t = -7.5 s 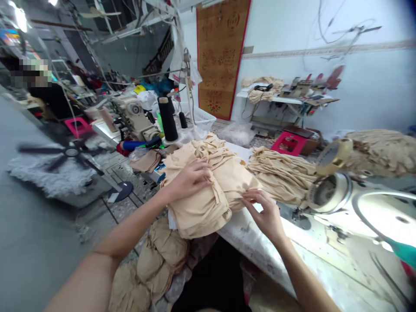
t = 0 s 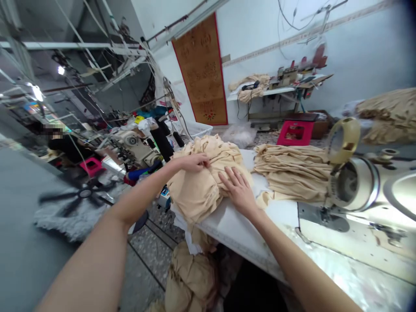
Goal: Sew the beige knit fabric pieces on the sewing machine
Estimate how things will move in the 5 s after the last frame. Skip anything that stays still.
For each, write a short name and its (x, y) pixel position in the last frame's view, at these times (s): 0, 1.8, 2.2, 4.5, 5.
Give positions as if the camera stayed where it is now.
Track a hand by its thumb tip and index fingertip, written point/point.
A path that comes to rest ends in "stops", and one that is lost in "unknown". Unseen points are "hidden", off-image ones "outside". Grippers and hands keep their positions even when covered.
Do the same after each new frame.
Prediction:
black scissors: hidden (262, 282) (216, 200) outside outside
right hand: (230, 188)/(219, 174) (249, 294)/(254, 289) (217, 188)/(208, 205) outside outside

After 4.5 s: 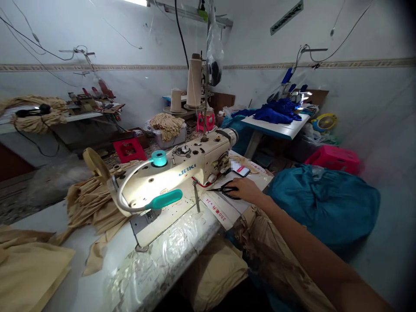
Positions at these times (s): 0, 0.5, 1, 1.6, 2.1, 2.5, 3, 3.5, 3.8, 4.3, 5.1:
bundle of beige fabric pieces: (29, 273) (29, 273) (29, 273) outside outside outside outside outside stops
black scissors: (224, 190) (220, 182) (226, 187) stops
right hand: (229, 193)/(227, 189) (226, 190)/(221, 190) outside outside outside outside outside outside outside outside/(0, 271) (199, 214)/(198, 219)

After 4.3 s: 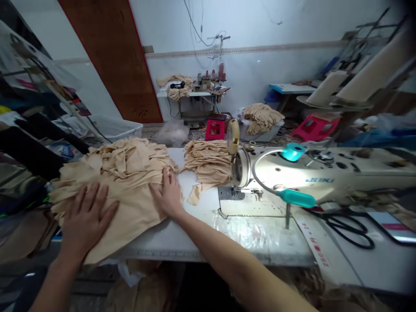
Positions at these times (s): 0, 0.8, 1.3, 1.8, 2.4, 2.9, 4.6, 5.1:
left hand: (116, 205)/(109, 186) (221, 219)/(219, 204) (219, 218)/(218, 210) (287, 228)/(293, 217) (291, 209)/(290, 202) (289, 234)/(293, 227) unknown
right hand: (149, 186)/(164, 169) (288, 228)/(285, 231) (331, 232)/(322, 230) (372, 240)/(353, 232) (393, 272)/(377, 266) outside/(333, 311) unknown

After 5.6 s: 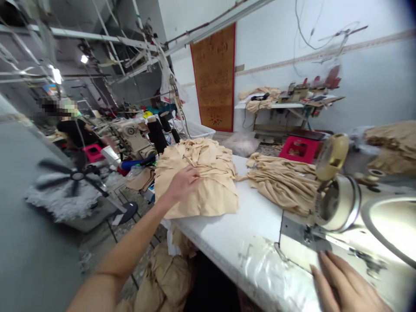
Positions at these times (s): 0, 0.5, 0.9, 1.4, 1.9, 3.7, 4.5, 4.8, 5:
beige knit fabric piece: hidden (203, 188) (205, 187) (213, 209) (270, 281) (311, 277) (310, 275) stops
left hand: (202, 179)/(203, 179) (221, 174)/(222, 176) (217, 168)/(215, 169) (237, 233)/(247, 225) (236, 221)/(239, 224) (289, 227)/(296, 225) (271, 239)/(272, 239) (280, 247)/(278, 239) (296, 267)/(302, 262)
right hand: (315, 275)/(320, 246) (318, 273)/(317, 255) (312, 274)/(308, 260) (231, 228)/(237, 234) (344, 286)/(348, 300) unknown

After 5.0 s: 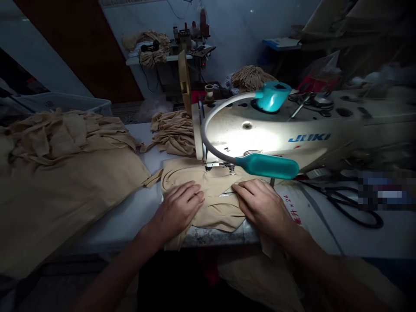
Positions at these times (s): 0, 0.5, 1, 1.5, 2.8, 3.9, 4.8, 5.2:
beige knit fabric piece: (211, 198) (212, 199) (208, 197) (208, 195) (193, 191) (206, 185) (200, 185) (200, 186)
left hand: (199, 202)/(203, 194) (200, 186)/(200, 185) (201, 189)/(193, 161) (195, 198)/(196, 180) unknown
right hand: (242, 196)/(235, 189) (227, 186)/(222, 179) (216, 194)/(222, 169) (219, 198)/(219, 173) (213, 205)/(213, 188) (222, 208)/(218, 186) (210, 218)/(213, 199) (225, 214)/(225, 194)

